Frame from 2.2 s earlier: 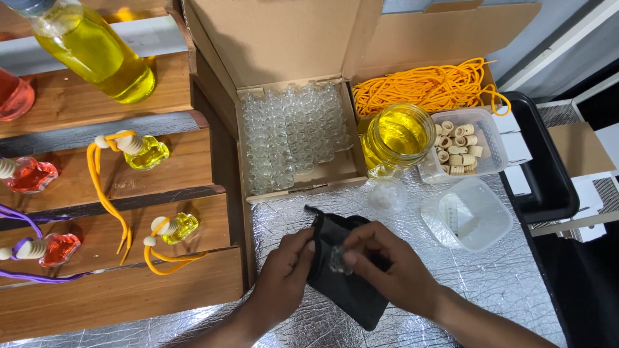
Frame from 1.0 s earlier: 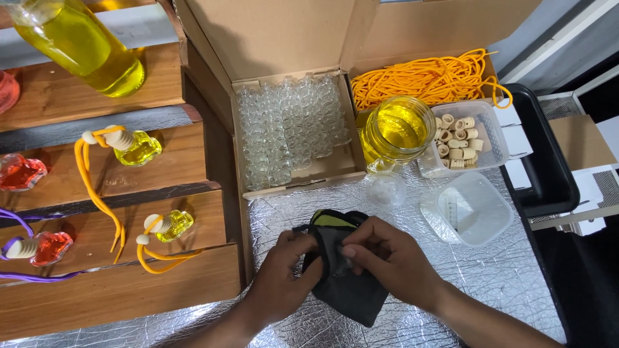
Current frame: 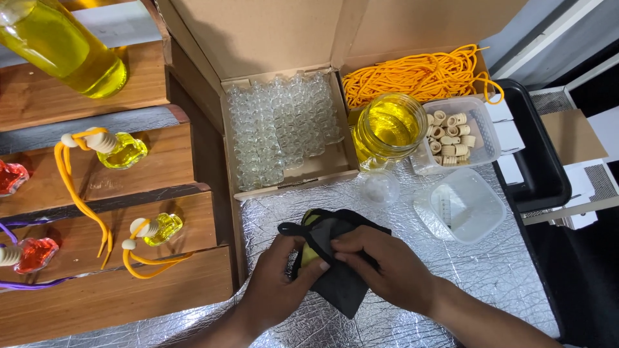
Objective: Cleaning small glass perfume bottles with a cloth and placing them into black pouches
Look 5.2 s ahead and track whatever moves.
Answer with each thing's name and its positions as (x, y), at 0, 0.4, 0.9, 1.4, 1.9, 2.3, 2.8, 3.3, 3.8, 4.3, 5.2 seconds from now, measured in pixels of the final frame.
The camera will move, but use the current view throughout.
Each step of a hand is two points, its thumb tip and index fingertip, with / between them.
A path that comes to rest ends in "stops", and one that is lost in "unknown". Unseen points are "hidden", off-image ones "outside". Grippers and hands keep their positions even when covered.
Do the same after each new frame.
left hand: (322, 262)/(315, 247) (312, 255)/(312, 254) (315, 251)/(322, 241) (320, 260)/(318, 240) (311, 250)/(325, 240) (322, 262)/(314, 249) (323, 265)/(323, 243) (318, 266)/(326, 244) (315, 258)/(318, 253) (322, 268)/(322, 250) (314, 263)/(324, 248)
right hand: (344, 258)/(335, 245) (338, 264)/(326, 252) (340, 254)/(338, 246) (342, 252)/(336, 245) (342, 254)/(337, 249) (342, 253)/(338, 249) stops

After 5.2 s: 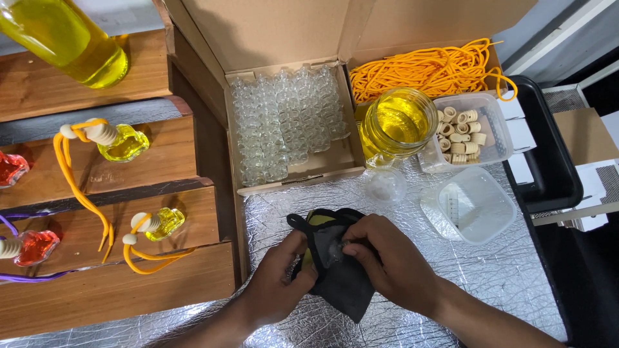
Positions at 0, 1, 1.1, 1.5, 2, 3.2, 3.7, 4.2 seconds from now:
left hand: (318, 261)/(329, 246) (321, 252)/(333, 238) (325, 264)/(322, 240) (313, 244)/(331, 234) (322, 252)/(324, 250) (329, 259)/(336, 247) (322, 251)/(327, 255) (330, 263)/(338, 247)
right hand: (349, 247)/(347, 247) (349, 248)/(345, 247) (347, 249)/(343, 246) (342, 254)/(342, 254) (343, 254)/(340, 248) (344, 258)/(345, 258) (341, 258)/(345, 264) (341, 258)/(348, 265)

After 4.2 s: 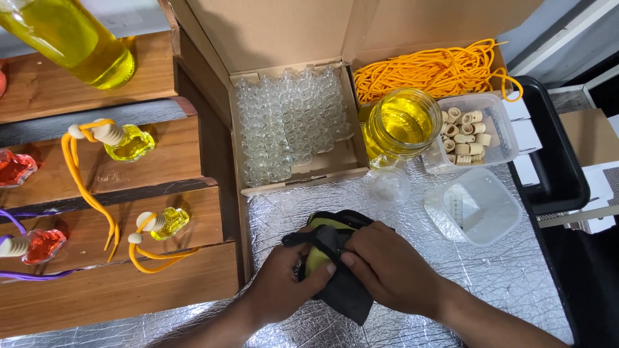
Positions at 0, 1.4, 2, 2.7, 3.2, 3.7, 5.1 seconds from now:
small clear glass bottle: (341, 253) hidden (338, 263) (337, 270) (344, 263) (346, 256) (348, 258)
left hand: (333, 263)/(341, 247) (330, 259)/(331, 261) (323, 259)/(338, 245) (322, 259)/(336, 243) (337, 271)/(332, 255) (334, 267)/(337, 247) (343, 274)/(341, 252)
right hand: (344, 258)/(351, 266) (343, 267)/(349, 273) (344, 269)/(352, 278) (347, 273)/(356, 278) (349, 267)/(356, 274) (351, 262)/(363, 272) (350, 262)/(361, 271)

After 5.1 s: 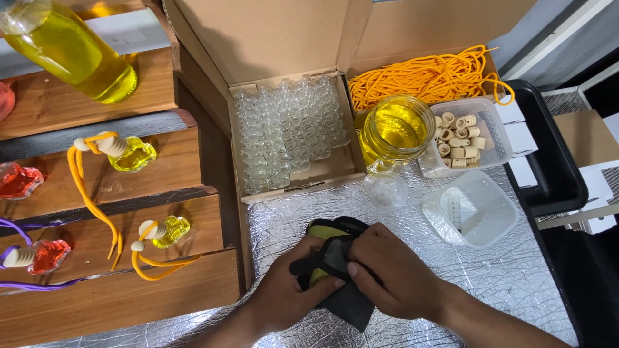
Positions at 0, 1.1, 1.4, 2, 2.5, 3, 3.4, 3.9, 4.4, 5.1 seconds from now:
small clear glass bottle: (346, 263) (334, 267) (334, 267) (339, 264) (343, 260) (336, 266) (340, 266) (338, 268) (336, 270) (339, 280)
left hand: (342, 278)/(340, 257) (322, 258)/(338, 252) (319, 256)/(334, 252) (322, 267)/(334, 258) (330, 270)/(337, 269) (321, 257)/(339, 251) (328, 263)/(326, 272) (336, 273)/(338, 256) (323, 259)/(338, 253) (330, 264)/(321, 277)
right hand: (349, 266)/(360, 276) (344, 268)/(353, 278) (344, 268)/(354, 280) (349, 264)/(357, 274) (348, 262)/(359, 272) (349, 264)/(355, 273) (346, 265)/(356, 275) (346, 276)/(357, 278) (344, 279)/(353, 284) (340, 287)/(349, 288)

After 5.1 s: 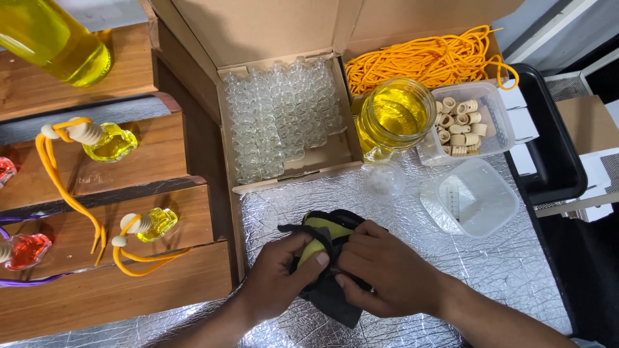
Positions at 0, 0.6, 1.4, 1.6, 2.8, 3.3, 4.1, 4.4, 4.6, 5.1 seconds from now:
small clear glass bottle: (335, 272) (335, 279) (347, 260) (335, 253) (332, 264) (338, 257) stops
left hand: (325, 255)/(316, 268) (319, 268)/(317, 277) (332, 267)/(333, 266) (318, 252)/(337, 241) (317, 250)/(319, 264) (320, 255)/(318, 271) (319, 262)/(319, 272) (328, 260)/(326, 272) (313, 257)/(304, 273) (318, 254)/(312, 271)
right hand: (336, 279)/(344, 279) (346, 275)/(362, 279) (348, 262)/(354, 263) (344, 261)/(350, 264) (341, 268)/(352, 272) (350, 258)/(361, 264) stops

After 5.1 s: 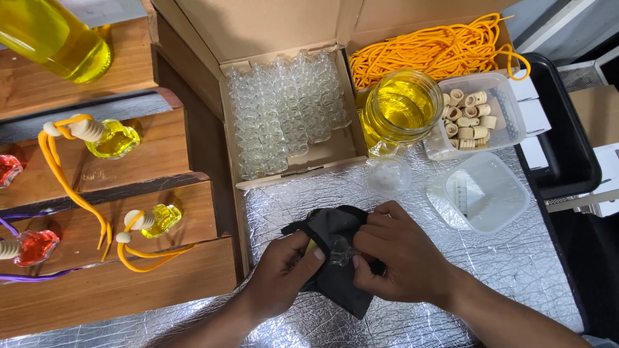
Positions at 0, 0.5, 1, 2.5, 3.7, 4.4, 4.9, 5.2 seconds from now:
small clear glass bottle: (341, 252) (344, 262) hidden (340, 248) (343, 243) (332, 244) (339, 250) (333, 254)
left hand: (322, 250)/(316, 267) (330, 257)/(312, 273) (337, 273)/(320, 280) (325, 249)/(329, 252) (328, 251)/(334, 255) (317, 242)/(323, 255) (328, 253)/(331, 251) (322, 247)/(316, 268)
right hand: (353, 255)/(367, 261) (349, 261)/(365, 267) (343, 267)/(356, 268) (342, 257)/(344, 250) (344, 250)/(343, 245) (339, 259)/(341, 253) (340, 259)/(341, 254) (338, 265)/(337, 260)

